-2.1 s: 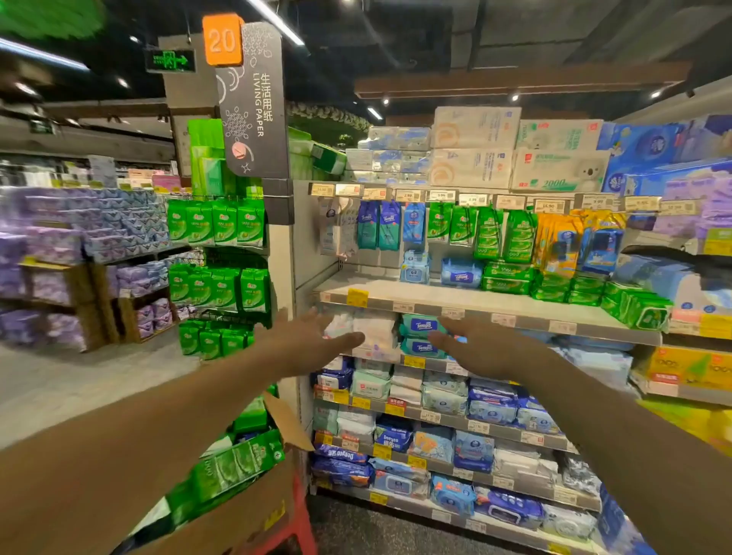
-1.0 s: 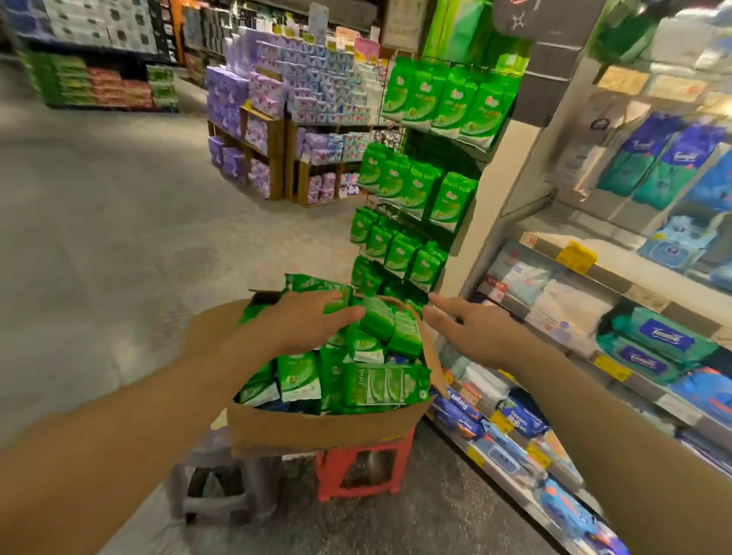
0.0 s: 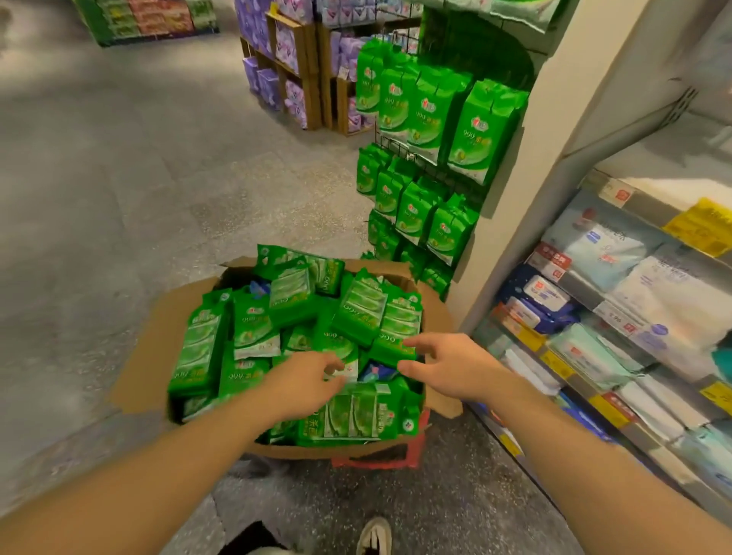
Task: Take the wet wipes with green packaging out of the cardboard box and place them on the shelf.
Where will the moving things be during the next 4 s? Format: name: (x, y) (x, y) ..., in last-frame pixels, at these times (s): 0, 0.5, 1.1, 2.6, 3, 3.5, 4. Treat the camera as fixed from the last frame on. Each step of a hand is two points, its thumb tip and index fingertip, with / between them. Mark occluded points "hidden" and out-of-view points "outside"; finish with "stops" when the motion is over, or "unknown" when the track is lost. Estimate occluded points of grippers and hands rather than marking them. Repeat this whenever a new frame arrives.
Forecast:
green wet wipes multipack: (360, 414) (357, 412) (346, 384) (267, 347) hidden hidden hidden
green wet wipes multipack: (361, 307) (361, 307) (361, 307) (293, 270) (233, 315) (199, 348) (161, 361)
left hand: (346, 377)/(342, 362) (337, 403)/(341, 378) (349, 408)/(331, 367) (226, 315)/(262, 324) (219, 298)/(254, 307) (181, 343)/(199, 339) (126, 349)/(164, 346)
right hand: (397, 361)/(404, 338) (374, 425)/(388, 375) (351, 397)/(346, 371) (284, 295)/(310, 271) (221, 355)/(243, 293) (264, 277)/(302, 278) (256, 309)/(314, 291)

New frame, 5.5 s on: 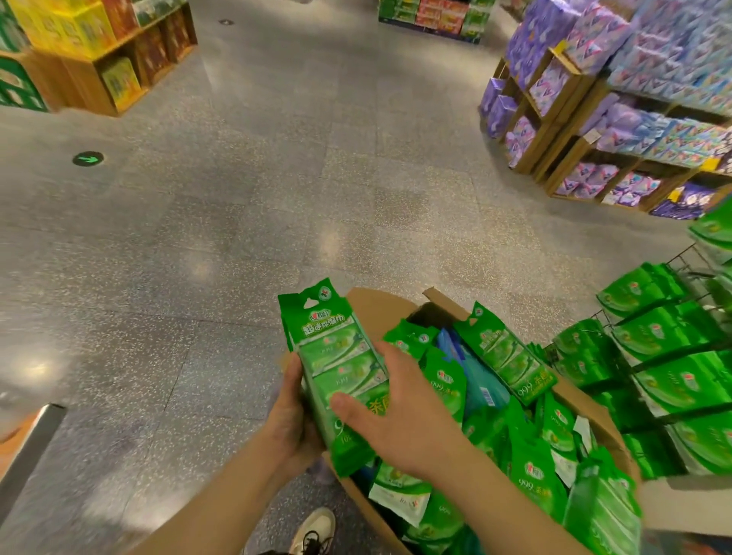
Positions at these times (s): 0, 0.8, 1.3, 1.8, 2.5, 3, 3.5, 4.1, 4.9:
green wet wipes multipack: (340, 375) (298, 369) (294, 368) (378, 364) outside hidden hidden hidden hidden
green wet wipes multipack: (408, 341) (392, 365) (387, 371) (478, 368) outside hidden hidden hidden hidden
left hand: (315, 353)/(354, 361) (261, 356)/(307, 353) (254, 355)/(304, 355) (347, 328)/(382, 352) (690, 543)/outside unknown
right hand: (331, 397)/(362, 338) (376, 369)/(401, 374) (371, 375)/(382, 376) (484, 361)/(478, 358) outside unknown

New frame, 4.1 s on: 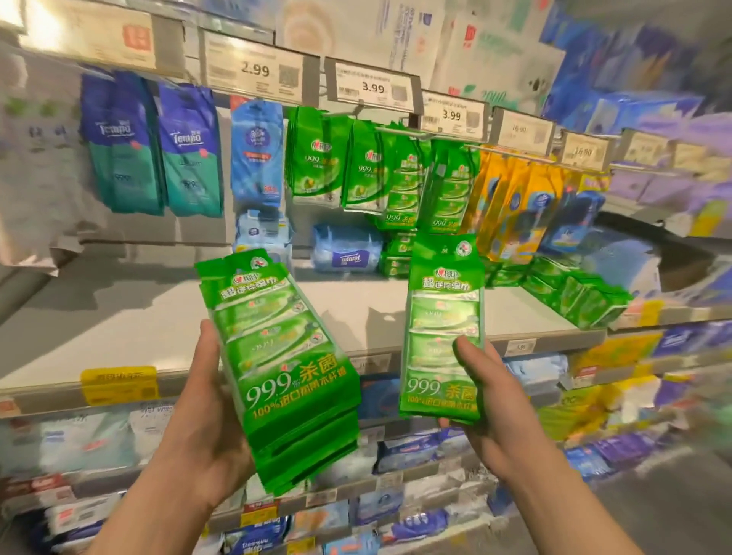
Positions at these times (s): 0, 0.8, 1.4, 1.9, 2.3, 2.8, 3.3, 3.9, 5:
green wet wipes multipack: (278, 349) (382, 288) (371, 275) (370, 273) (366, 276) (364, 282) (370, 285) (374, 285) (386, 285)
green wet wipes multipack: (443, 326) (487, 240) (478, 215) (481, 222) (474, 216) (487, 216) (482, 213) (438, 197) (424, 183)
left hand: (213, 312)/(292, 325) (346, 263)/(395, 272) (330, 247)/(374, 260) (332, 244)/(374, 261) (331, 249)/(373, 267) (332, 254)/(367, 273) (333, 257)/(373, 276) (337, 258)/(380, 278) (351, 260)/(393, 281)
right hand: (453, 345)/(441, 334) (500, 258)/(490, 243) (489, 224)/(474, 209) (483, 248)/(486, 225) (483, 225)/(471, 214) (492, 233)/(487, 212) (489, 221)/(476, 220) (450, 198)/(445, 203) (434, 227)/(430, 232)

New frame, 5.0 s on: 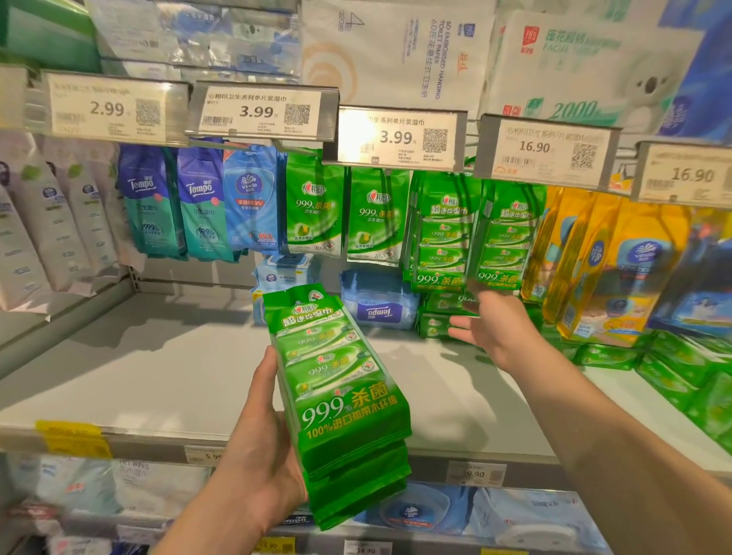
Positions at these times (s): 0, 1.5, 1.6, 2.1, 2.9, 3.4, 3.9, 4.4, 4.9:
green wet wipes multipack: hidden (364, 398) (365, 397) (381, 399) (386, 410) (387, 403) (380, 404) (371, 402) (383, 399)
green wet wipes multipack: (337, 375) (494, 362) (494, 358) (609, 303) (617, 283) (588, 279) (536, 247) (531, 247) (524, 241)
left hand: (282, 337)/(356, 367) (354, 359)/(376, 368) (353, 355)/(377, 365) (369, 356)/(390, 359) (376, 370)/(391, 371) (373, 363)/(390, 366) (366, 363)/(384, 367) (341, 343)/(377, 362) (339, 342)/(393, 370)
right hand: (465, 284)/(466, 289) (500, 365)/(475, 358) (507, 363)/(487, 361) (600, 336)/(598, 308) (620, 301)/(598, 292) (573, 338)/(546, 328) (542, 281)/(543, 293) (533, 282)/(532, 292) (513, 320)/(502, 327)

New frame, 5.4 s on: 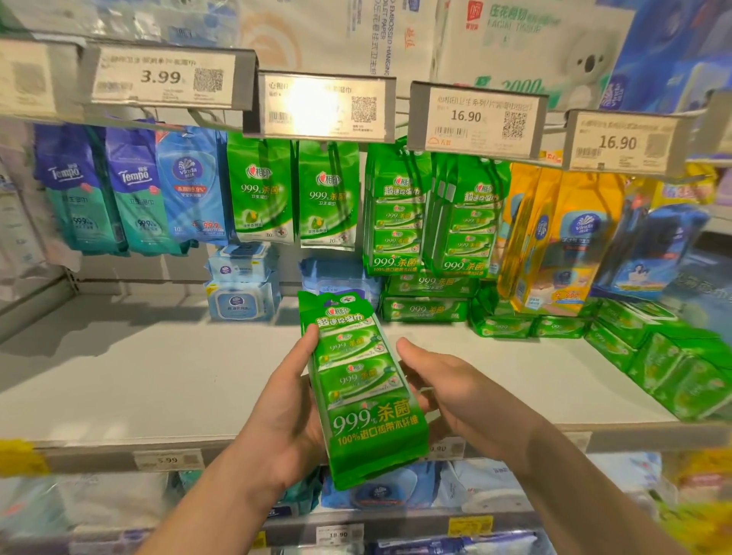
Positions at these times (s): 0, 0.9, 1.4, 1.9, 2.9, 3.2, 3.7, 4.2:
green wet wipes multipack: hidden (328, 385) (332, 387) (325, 388) (308, 384) (302, 389) (299, 392) (313, 373)
green wet wipes multipack: (363, 381) (422, 325) (463, 250) (447, 248) (415, 232) (410, 224) (404, 219) (404, 219)
left hand: (326, 325)/(372, 354) (336, 355)/(344, 356) (327, 352)/(344, 356) (309, 349)/(330, 354) (291, 350)/(313, 354) (284, 354)/(308, 362) (290, 365)/(307, 368) (312, 362)/(325, 349)
right hand: (394, 340)/(375, 389) (433, 341)/(432, 330) (472, 296)/(478, 269) (453, 269)/(453, 259) (419, 281)/(413, 283) (418, 265)/(418, 273) (420, 279)/(416, 291) (379, 346)/(362, 362)

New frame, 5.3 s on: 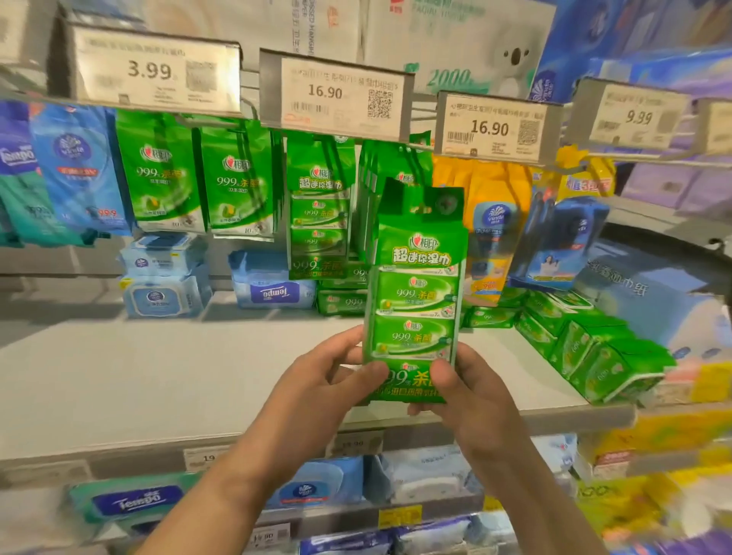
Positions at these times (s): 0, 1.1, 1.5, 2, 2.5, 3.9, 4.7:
green wet wipes multipack: (416, 293) (458, 260) (481, 253) (468, 245) (447, 242) (420, 214) hidden
left hand: (379, 366)/(393, 330) (421, 321)/(415, 280) (434, 333)/(420, 280) (428, 303)/(416, 264) (417, 312)/(413, 290) (326, 368)/(295, 343) unknown
right hand: (431, 357)/(416, 345) (463, 317)/(437, 306) (472, 319)/(454, 299) (471, 294)/(452, 284) (450, 302)/(428, 308) (363, 361)/(351, 363) unknown

